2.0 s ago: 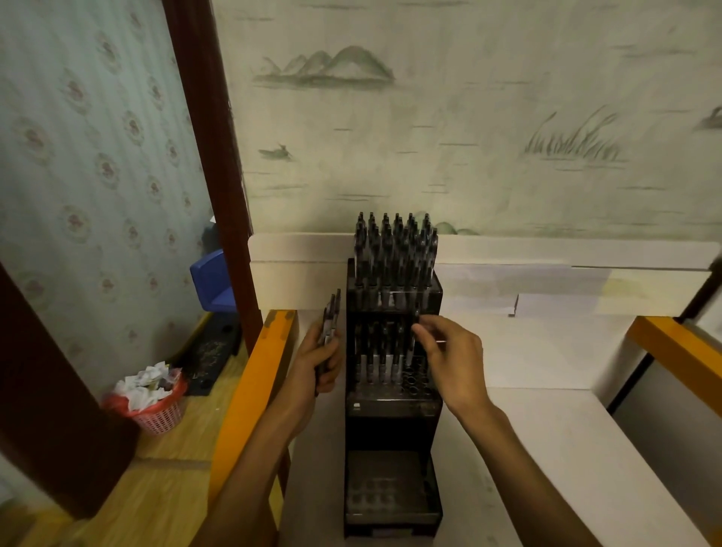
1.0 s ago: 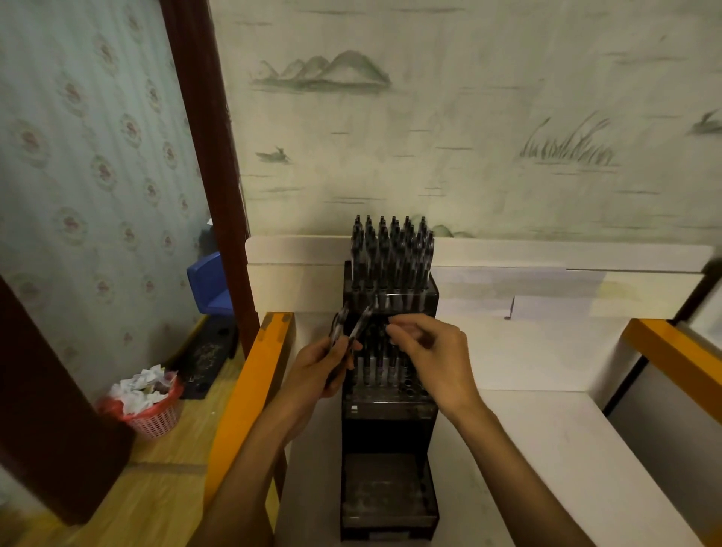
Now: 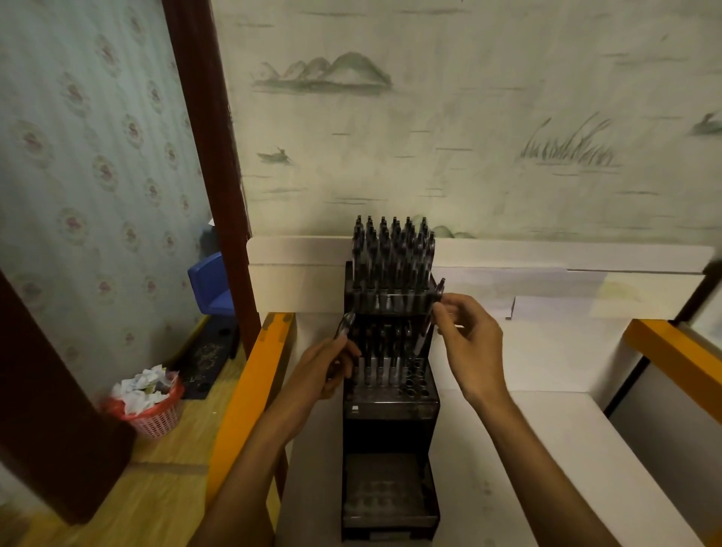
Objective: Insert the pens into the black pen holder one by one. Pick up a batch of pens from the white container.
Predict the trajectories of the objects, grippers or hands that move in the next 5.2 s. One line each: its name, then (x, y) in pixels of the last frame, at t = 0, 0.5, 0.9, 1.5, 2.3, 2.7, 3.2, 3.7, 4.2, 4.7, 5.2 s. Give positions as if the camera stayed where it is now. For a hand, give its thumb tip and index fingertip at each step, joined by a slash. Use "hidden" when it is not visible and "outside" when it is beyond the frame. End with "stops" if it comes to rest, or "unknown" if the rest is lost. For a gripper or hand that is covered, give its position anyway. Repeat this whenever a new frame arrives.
black pen: (430, 319) (426, 341) (421, 357) hidden hidden hidden hidden hidden hidden hidden hidden
black pen: (343, 329) (338, 331) (342, 330) (353, 338) (363, 329) (356, 343) (352, 359) hidden hidden hidden hidden
left hand: (345, 334)/(360, 355) (343, 335)/(356, 347) (346, 339)/(359, 351) (348, 354)/(360, 350) (332, 354)/(336, 340) (328, 353)/(331, 338) (322, 351)/(326, 338) (365, 356)/(373, 341) (561, 434)/(566, 405) outside outside
right hand: (438, 306)/(436, 297) (426, 327)/(426, 315) (423, 343)/(423, 334) (370, 335)/(367, 328) (372, 313)/(372, 303) (356, 331)/(358, 320) (352, 347)/(355, 340) (391, 363)/(394, 355) (591, 442)/(591, 421) outside outside

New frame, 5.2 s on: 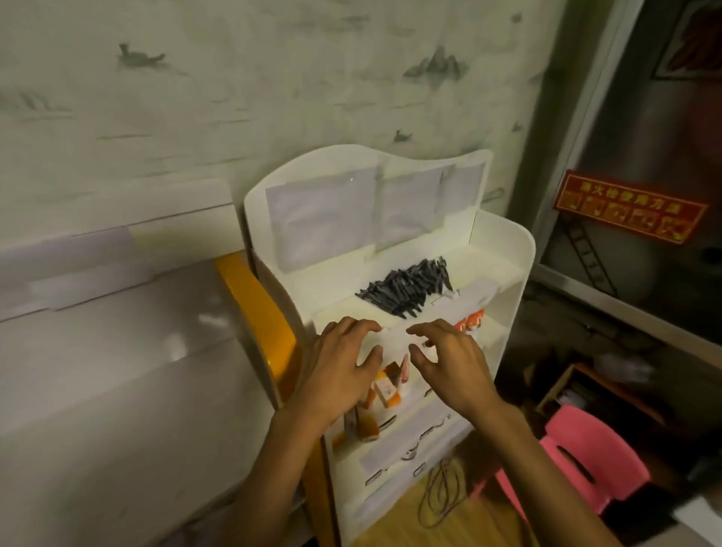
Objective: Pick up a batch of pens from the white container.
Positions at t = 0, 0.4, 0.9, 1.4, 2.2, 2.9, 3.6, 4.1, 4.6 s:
bunch of black pens: hidden hidden hidden (382, 289) (375, 294) (360, 294) (362, 288) (365, 289) (363, 265)
left hand: (381, 342)/(382, 325) (402, 295)/(399, 283) (397, 295)/(388, 290) (398, 288)/(378, 295) (391, 294)/(372, 307) (368, 302)/(361, 305) (374, 284)/(374, 292) (373, 288)/(374, 289) (373, 267)/(374, 278)
right hand: (409, 346)/(405, 329) (427, 308)/(421, 297) (421, 293)/(417, 287) (417, 282)/(408, 277) (413, 282)/(407, 279) (405, 277)/(398, 275) (397, 276)/(390, 274) (401, 274)/(394, 272) (395, 267)/(387, 266)

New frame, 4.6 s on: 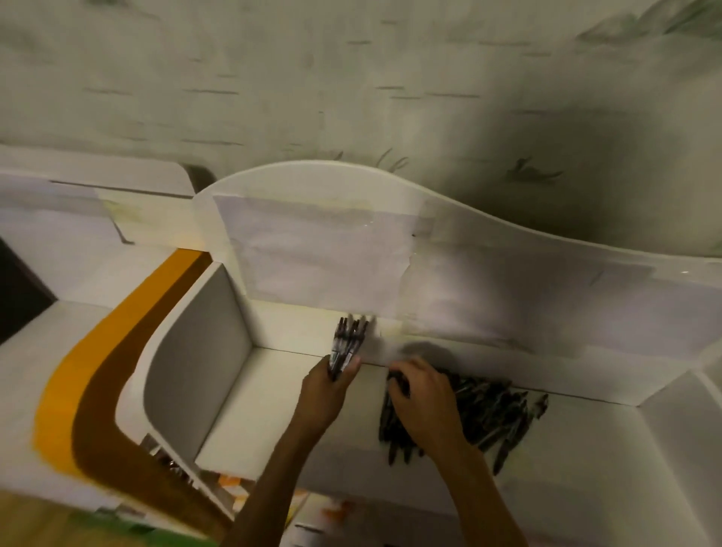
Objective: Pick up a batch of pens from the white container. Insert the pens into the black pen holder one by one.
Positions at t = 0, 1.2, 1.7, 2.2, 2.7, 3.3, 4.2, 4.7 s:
bunch of black pens: (346, 344) outside outside outside outside outside outside outside
left hand: (356, 357)/(351, 372) outside outside outside outside outside outside outside
right hand: (392, 377)/(388, 366) outside outside outside outside outside outside outside

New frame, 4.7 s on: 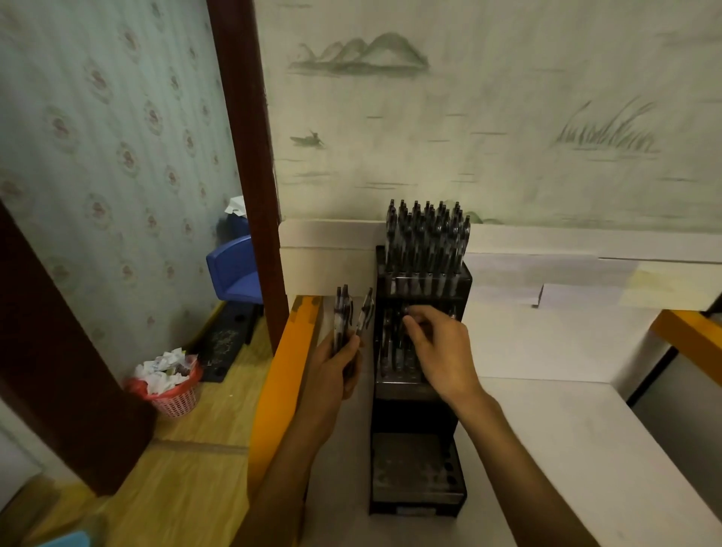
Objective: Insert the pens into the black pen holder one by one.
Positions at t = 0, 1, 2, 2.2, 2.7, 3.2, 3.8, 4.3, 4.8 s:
bunch of black pens: (345, 319) (357, 326) (347, 321) (350, 320) (356, 325) (359, 329) (346, 324) (347, 321) (354, 320)
black pen: (364, 312) (382, 325) (421, 324) (416, 334) (414, 344) hidden hidden hidden hidden
black pen: hidden hidden hidden hidden hidden (381, 322) (418, 316) (433, 325) (430, 331)
left hand: (356, 337)/(364, 344) (367, 339)/(377, 354) (356, 336)/(360, 345) (361, 336)/(363, 347) (362, 340)/(369, 349) (364, 339)/(378, 349) (352, 334)/(367, 344) (351, 335)/(361, 336) (354, 340)/(367, 343)
right hand: (407, 318)/(405, 305) (392, 326)/(383, 317) (422, 314)/(422, 298) (420, 321)/(418, 307) (417, 336)/(418, 322) (387, 330)/(381, 319) (431, 303)/(426, 297) (436, 314)/(439, 300) (432, 321)/(435, 307)

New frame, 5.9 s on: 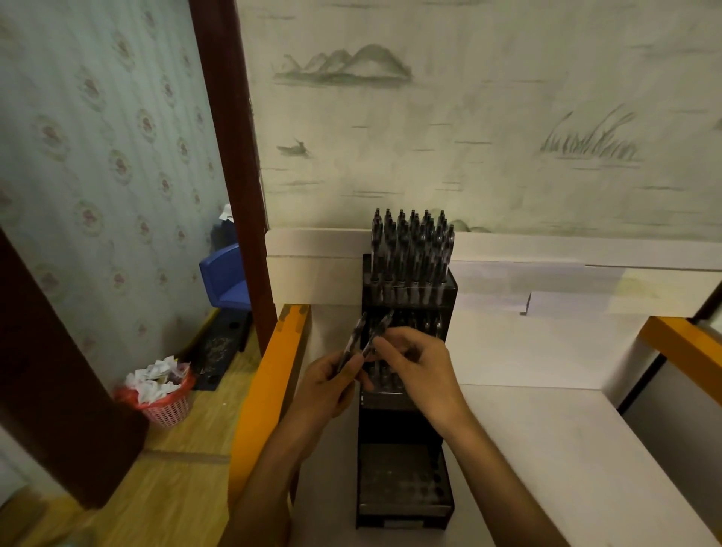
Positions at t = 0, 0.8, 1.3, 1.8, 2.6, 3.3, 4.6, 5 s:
black pen: (376, 336) (434, 326) (435, 336) (430, 339) (428, 353) hidden hidden hidden
black pen: hidden (344, 335) (346, 334) (347, 333) (356, 340) (404, 336) (440, 355) hidden
left hand: (358, 355)/(371, 357) (346, 348)/(359, 361) (348, 349)/(360, 362) (350, 349)/(361, 362) (355, 353)/(362, 367) (379, 360)/(388, 363) (362, 370)/(365, 360) (416, 398)/(421, 382)
right hand: (377, 342)/(371, 340) (445, 309)/(439, 299) (441, 323)/(439, 308) (436, 332)/(433, 322) (450, 343)/(447, 336) (412, 330)/(407, 326) (442, 349)/(442, 340) (483, 389)/(486, 372)

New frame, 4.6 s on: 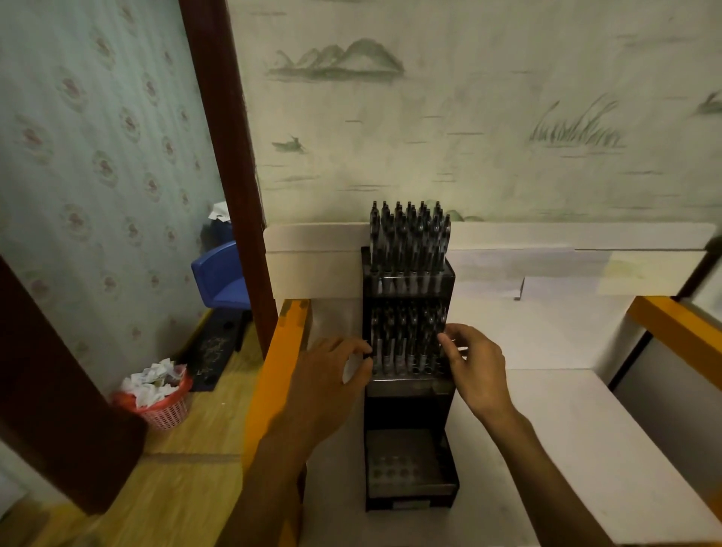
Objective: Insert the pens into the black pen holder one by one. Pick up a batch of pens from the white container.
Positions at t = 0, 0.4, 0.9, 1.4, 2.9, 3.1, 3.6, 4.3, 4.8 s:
left hand: (367, 359)/(369, 349) (420, 382)/(425, 367) (666, 476)/(656, 443) outside outside outside outside outside outside
right hand: (442, 335)/(441, 327) (483, 371)/(485, 355) (718, 489)/(711, 458) outside outside outside outside outside outside

